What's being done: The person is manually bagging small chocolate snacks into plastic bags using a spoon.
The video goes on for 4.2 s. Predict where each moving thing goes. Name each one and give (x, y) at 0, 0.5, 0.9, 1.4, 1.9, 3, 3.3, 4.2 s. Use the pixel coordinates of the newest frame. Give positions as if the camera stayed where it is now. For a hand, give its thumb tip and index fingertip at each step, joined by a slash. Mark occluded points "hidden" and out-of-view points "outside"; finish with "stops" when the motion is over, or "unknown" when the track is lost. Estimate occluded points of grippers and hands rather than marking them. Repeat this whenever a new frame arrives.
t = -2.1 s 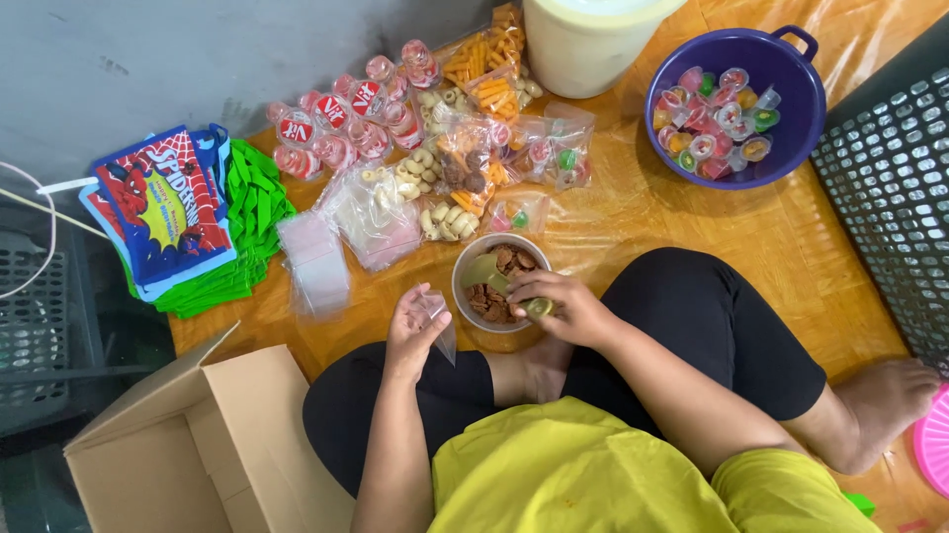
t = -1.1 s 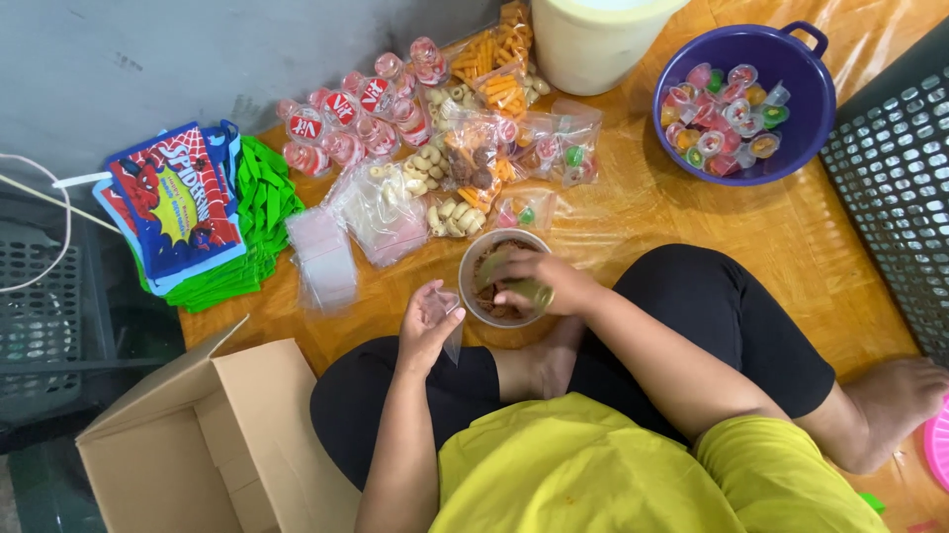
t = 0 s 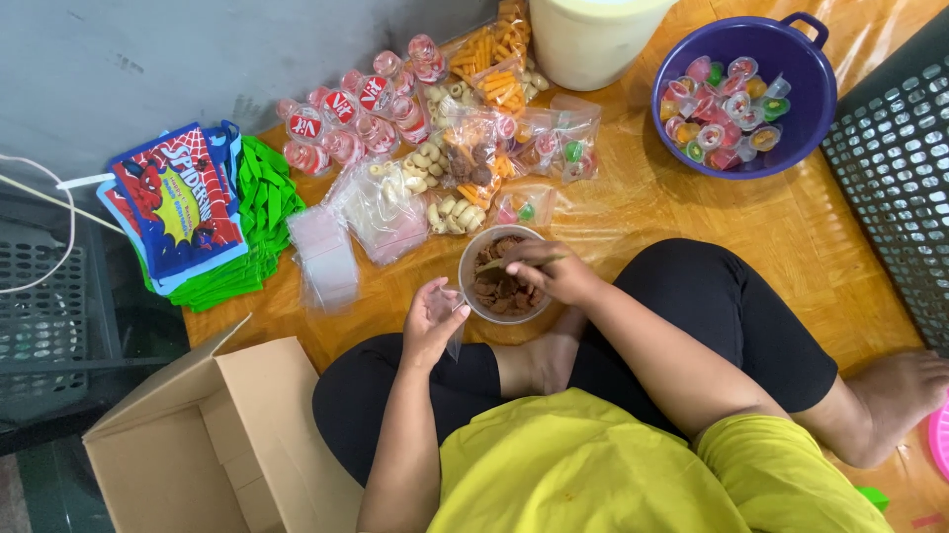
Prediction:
olive green plastic spoon: (507, 266) (540, 254) (546, 247) (521, 281) (509, 265) (535, 250) (557, 243) (555, 268)
right hand: (509, 269)/(505, 269) (532, 244)/(536, 259) (544, 223)/(531, 242) (511, 278)/(498, 272) (501, 258)/(502, 260) (529, 235)/(522, 242) (558, 223)/(542, 238) (525, 263)/(525, 257)

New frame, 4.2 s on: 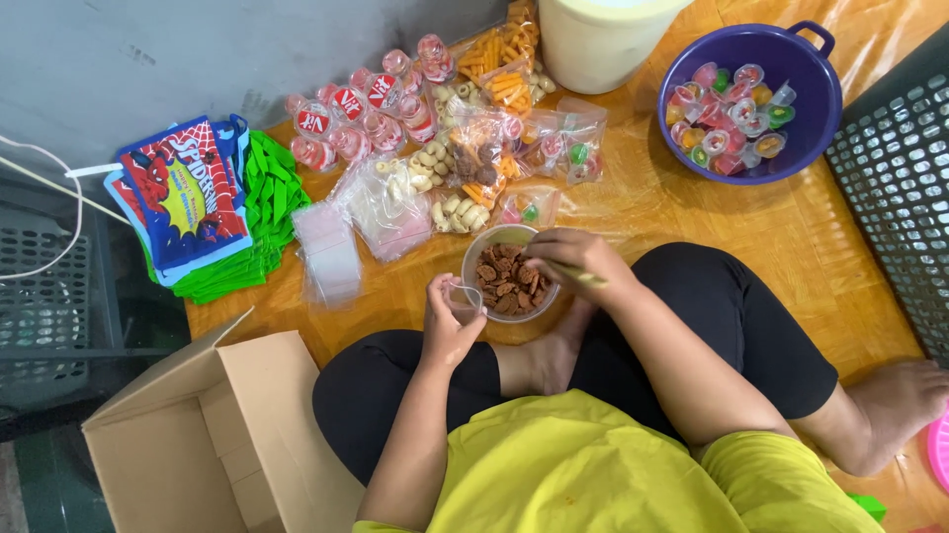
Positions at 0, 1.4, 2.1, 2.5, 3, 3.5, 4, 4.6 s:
olive green plastic spoon: (560, 268) (540, 252) (545, 247) (526, 269) (555, 254) (537, 290) (539, 278) (545, 271)
right hand: (531, 262)/(531, 256) (533, 254)/(532, 246) (534, 237)/(532, 241) (515, 271)/(512, 264) (547, 271)/(543, 259) (531, 295)/(521, 283) (545, 290)/(530, 277) (541, 271)/(536, 267)

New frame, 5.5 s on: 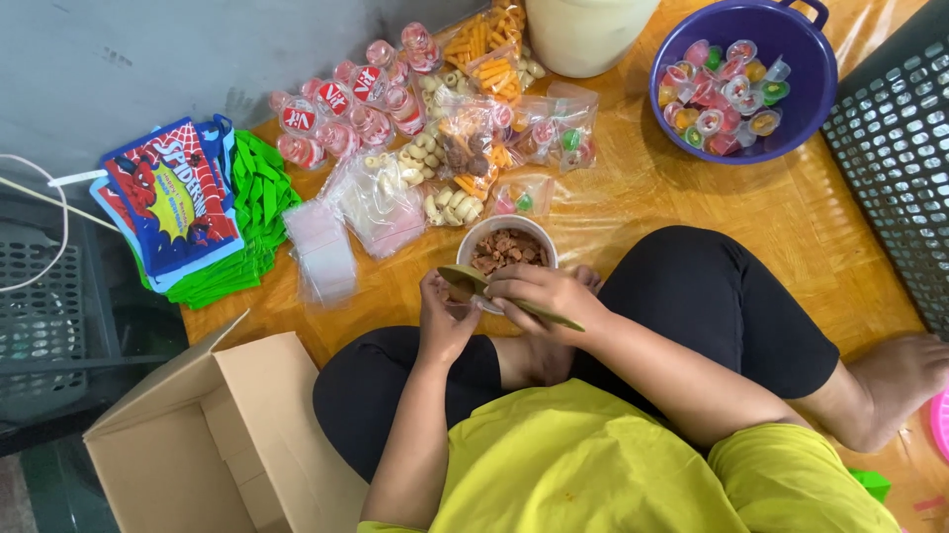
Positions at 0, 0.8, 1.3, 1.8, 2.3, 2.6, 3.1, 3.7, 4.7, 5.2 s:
olive green plastic spoon: (504, 298) (529, 247) stops
small clear plastic bag: (455, 298) (428, 298) (484, 307) (490, 303) (481, 305) (482, 308) (484, 307) (493, 312) (483, 318) (475, 299)
left hand: (482, 310)/(447, 273) (392, 289)/(417, 262) (507, 343)/(492, 283) (514, 346)/(498, 310) (512, 340)/(493, 308) (508, 345)/(493, 313) (490, 310)/(490, 298) (489, 312)/(489, 306) (465, 312)/(478, 312) (428, 300)/(429, 267)
right hand: (502, 299)/(494, 296) (528, 244)/(563, 244) (507, 302)/(507, 295) (509, 286)/(507, 277) (508, 291)/(506, 282) (510, 290)/(510, 284) (502, 307)/(503, 302) (496, 311)/(501, 307) (502, 311)/(525, 304) (491, 318)/(490, 305)

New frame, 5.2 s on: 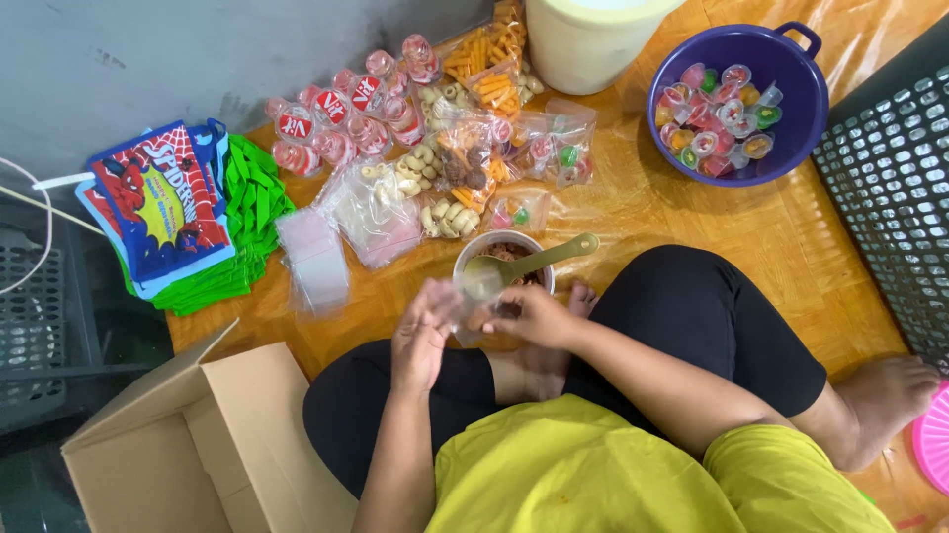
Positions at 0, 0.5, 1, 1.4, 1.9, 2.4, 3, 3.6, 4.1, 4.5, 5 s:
small clear plastic bag: (472, 311) (482, 149) (491, 152) stops
small clear plastic bag: hidden hidden hidden (305, 255) (304, 256) (483, 343) (496, 322) (492, 311) (493, 287) (496, 281) (491, 290)
left hand: (429, 312)/(430, 279) (320, 301)/(318, 294) (320, 285)/(302, 292) (321, 285)/(300, 286) (314, 268)/(294, 267) (486, 354)/(474, 329) (469, 321)/(474, 343) (462, 310)/(477, 316) (469, 317)/(467, 328) (429, 316)/(438, 296) (450, 319)/(447, 311)
right hand: (491, 331)/(490, 318) (496, 165)/(498, 154) (477, 225)/(469, 213) (485, 399)/(469, 391) (488, 377)/(467, 362) (502, 323)/(506, 302) (516, 299)/(516, 301) (524, 299)/(523, 296) (535, 272)/(533, 273) (530, 285)/(529, 285) (527, 287)/(523, 287)

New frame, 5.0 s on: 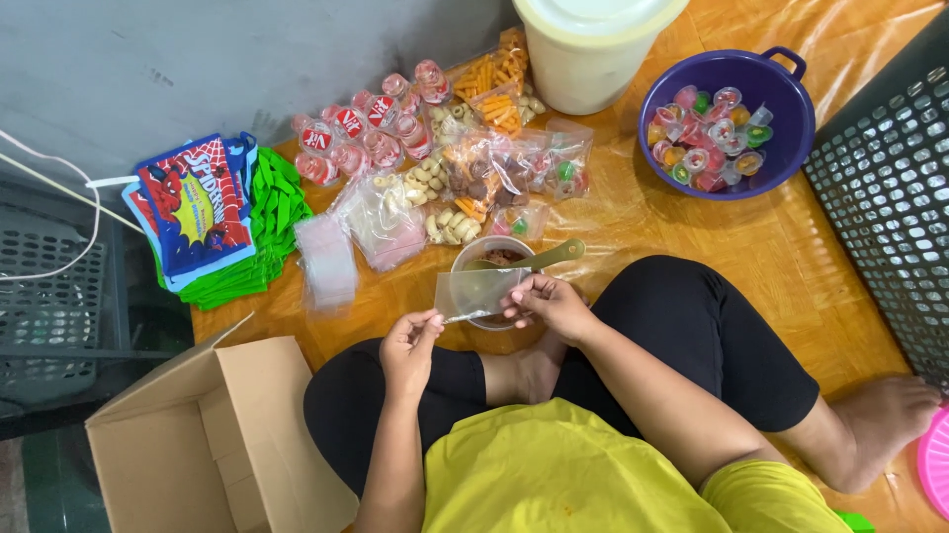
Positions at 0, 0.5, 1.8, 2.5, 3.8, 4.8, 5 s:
olive green plastic spoon: (526, 264) (526, 264) (526, 269) (530, 273) (515, 295) (518, 282) (521, 295)
small clear plastic bag: (480, 295) (473, 316) (427, 333) (430, 338) (448, 315) stops
left hand: (439, 320)/(437, 313) (445, 341)/(421, 305) (425, 308)/(420, 288) (440, 315)/(426, 291) (468, 332)/(444, 291) stops
right hand: (515, 293)/(512, 294) (508, 315)/(505, 308) (539, 269)/(533, 259) (559, 255)/(549, 252) (527, 309)/(521, 298) (513, 288)/(526, 285) (521, 308)/(523, 291)

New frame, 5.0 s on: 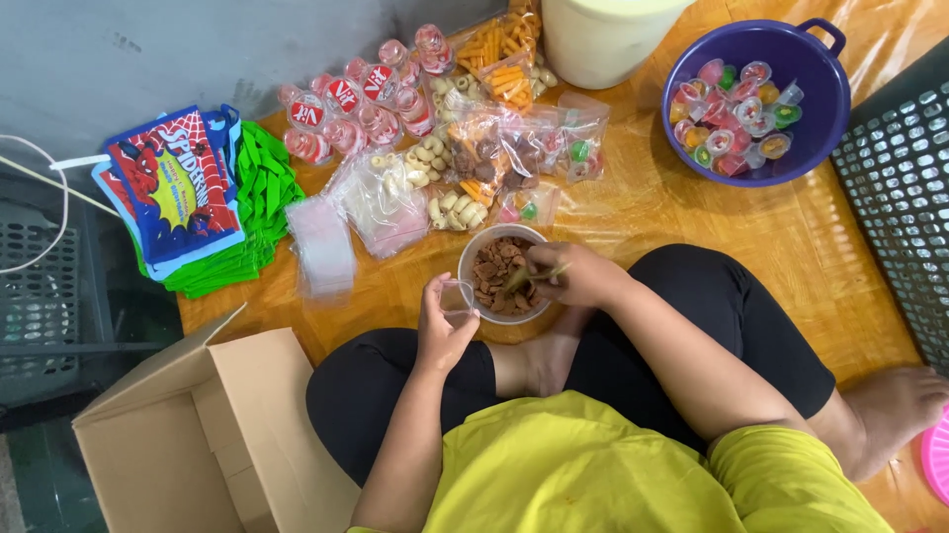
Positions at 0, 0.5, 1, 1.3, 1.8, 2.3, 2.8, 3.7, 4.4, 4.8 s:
olive green plastic spoon: (531, 275) (548, 263) (545, 271) (542, 273) (541, 271) (541, 267) (553, 249) (536, 258) (553, 262) (547, 259)
right hand: (534, 291)/(536, 273) (542, 269)/(532, 263) (543, 283)/(541, 273) (536, 287)/(536, 276) (537, 282)/(535, 272) (536, 271)/(543, 268) (551, 240)/(542, 233) (529, 262)/(525, 254) (542, 273)/(542, 268) (541, 272)/(545, 265)

